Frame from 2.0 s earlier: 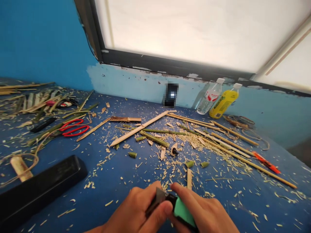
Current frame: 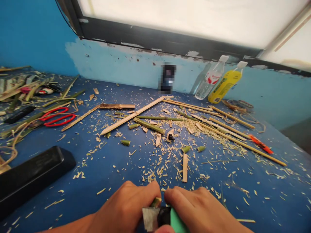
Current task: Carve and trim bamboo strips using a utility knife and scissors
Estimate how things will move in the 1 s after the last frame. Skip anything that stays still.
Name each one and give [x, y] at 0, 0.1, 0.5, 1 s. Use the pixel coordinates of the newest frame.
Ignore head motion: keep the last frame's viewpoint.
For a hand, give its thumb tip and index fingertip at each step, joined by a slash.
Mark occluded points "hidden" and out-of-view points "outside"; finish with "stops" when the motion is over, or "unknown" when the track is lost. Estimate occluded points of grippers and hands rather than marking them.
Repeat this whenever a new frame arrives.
green and black utility knife: [171, 219] [170, 218] [171, 210] [172, 212]
short green bamboo piece: hidden [155, 203] [156, 196] [153, 196]
right hand: outside/[167, 212] outside/[168, 213] [164, 227]/[171, 210] [170, 225]/[171, 205]

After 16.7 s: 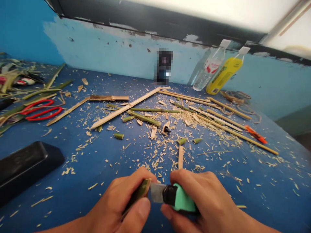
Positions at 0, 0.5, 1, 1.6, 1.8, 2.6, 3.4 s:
green and black utility knife: [175, 196] [169, 211] [169, 210] [169, 201] [180, 180] [168, 209] [178, 181]
short green bamboo piece: [139, 194] [145, 194] [151, 194] [148, 199] [144, 202] [149, 196] [140, 206]
right hand: [166, 202]/[171, 194] [156, 227]/[171, 213] [156, 224]/[168, 211] [163, 206]/[169, 201] [169, 188]/[174, 183] [159, 221]/[173, 211] [166, 186]/[171, 180]

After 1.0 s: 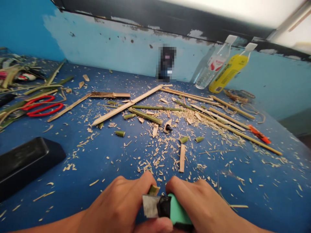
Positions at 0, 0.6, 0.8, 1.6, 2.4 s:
green and black utility knife: [171, 208] [171, 199] [182, 179] [170, 207] [180, 180]
short green bamboo piece: [153, 192] [150, 197] [146, 200] [151, 194] [141, 204]
left hand: [171, 216]/[155, 200] [165, 196]/[154, 205] [161, 193]/[148, 208] [168, 215]/[153, 210] [158, 192]/[141, 212]
right hand: [158, 222]/[170, 209] [165, 205]/[171, 199] [172, 186]/[176, 181] [162, 219]/[174, 209] [169, 184]/[173, 178]

